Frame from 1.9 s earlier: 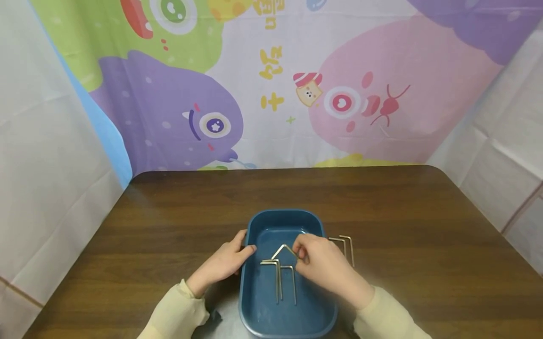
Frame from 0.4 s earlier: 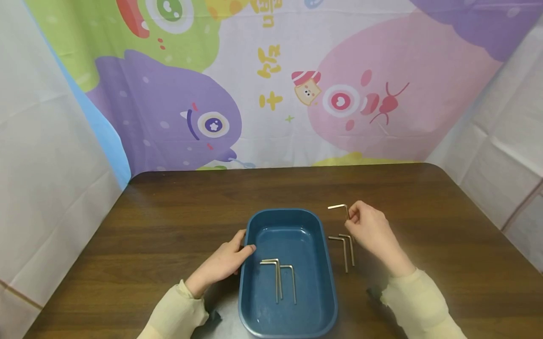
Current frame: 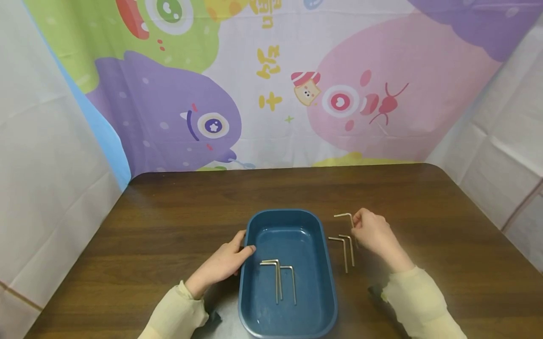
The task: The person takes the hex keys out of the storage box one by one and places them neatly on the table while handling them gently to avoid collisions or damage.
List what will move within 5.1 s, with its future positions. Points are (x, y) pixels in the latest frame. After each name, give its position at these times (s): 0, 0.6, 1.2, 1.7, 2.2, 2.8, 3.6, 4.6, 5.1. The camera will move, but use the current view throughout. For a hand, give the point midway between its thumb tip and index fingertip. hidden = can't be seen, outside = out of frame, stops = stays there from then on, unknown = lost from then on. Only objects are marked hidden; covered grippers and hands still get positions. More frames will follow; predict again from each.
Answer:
metal hex key: (351, 220) (358, 235) (359, 239) (357, 240) (358, 240) (358, 244) stops
metal hex key: (294, 277) (294, 277) (294, 277) (294, 277) (294, 277) (294, 277) (294, 277) (294, 277) (288, 267)
right hand: (348, 224) (357, 238) (357, 242) (355, 243) (355, 243) (342, 227) (310, 230) (282, 262) (284, 268)

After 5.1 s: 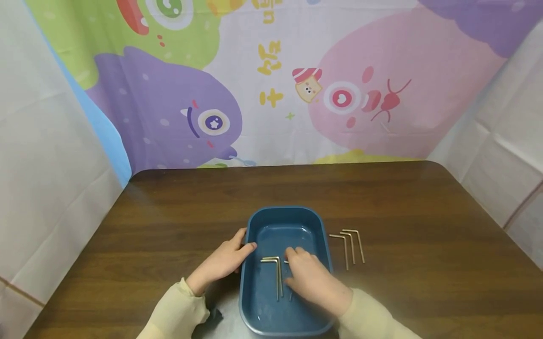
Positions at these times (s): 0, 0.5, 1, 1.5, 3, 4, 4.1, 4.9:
metal hex key: (288, 264) (289, 264) (288, 266) (288, 262) (325, 224) (352, 220) (354, 220) (362, 227)
right hand: (284, 265) (291, 263) (293, 264) (292, 264) (320, 220) (345, 218) (348, 219) (360, 230)

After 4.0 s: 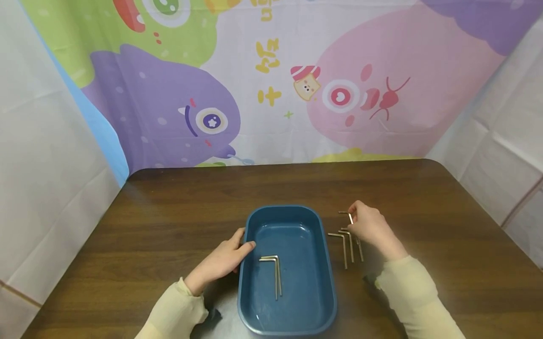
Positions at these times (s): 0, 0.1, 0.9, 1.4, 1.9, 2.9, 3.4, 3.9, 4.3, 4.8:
metal hex key: (350, 218) (353, 219) (360, 226) (361, 228) (360, 230) (362, 233) stops
right hand: (344, 217) (347, 218) (359, 228) (359, 229) (358, 231) (335, 213) (310, 222) (289, 240) (276, 258) (278, 260)

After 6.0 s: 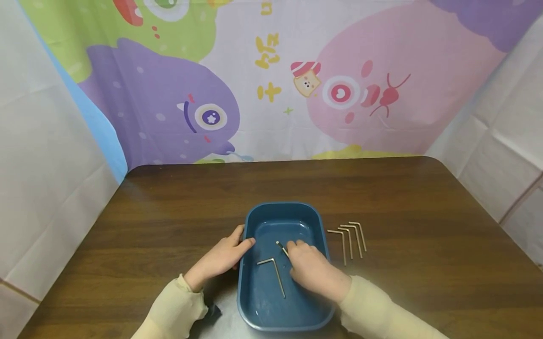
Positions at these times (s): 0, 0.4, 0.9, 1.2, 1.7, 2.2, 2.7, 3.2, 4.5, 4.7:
metal hex key: (285, 251) (286, 253) (286, 248) (289, 240) (305, 223) (333, 209) (356, 211) (364, 222) (365, 226) (366, 226)
right hand: (289, 255) (290, 254) (289, 248) (291, 242) (303, 226) (330, 212) (352, 215) (362, 227) stops

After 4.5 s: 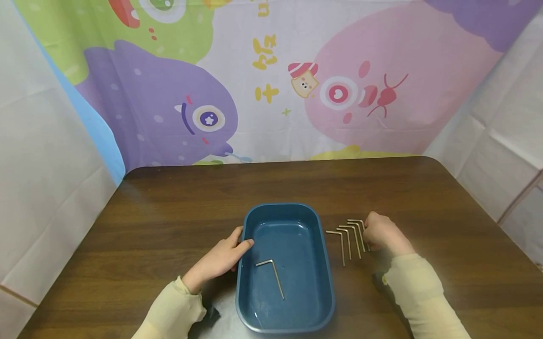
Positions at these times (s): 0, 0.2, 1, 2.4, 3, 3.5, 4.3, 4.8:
metal hex key: (275, 270) (275, 270) (275, 270) (275, 270) (275, 270) (277, 270) (276, 276) (286, 245)
right hand: (361, 230) (362, 230) (361, 227) (289, 239) (275, 279) (287, 274) (291, 275) (298, 253)

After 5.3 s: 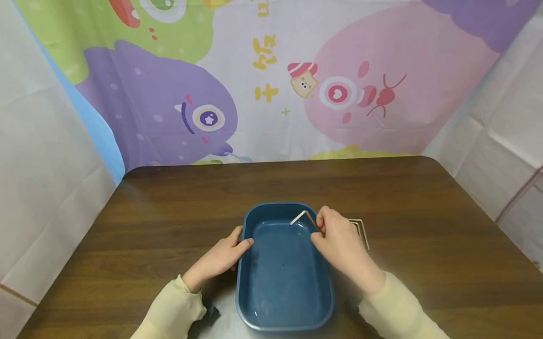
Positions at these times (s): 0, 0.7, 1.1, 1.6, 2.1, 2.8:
metal hex key: (311, 218) (359, 202) (367, 215) (368, 222) stops
right hand: (315, 228) (356, 214) (366, 226) (367, 231) stops

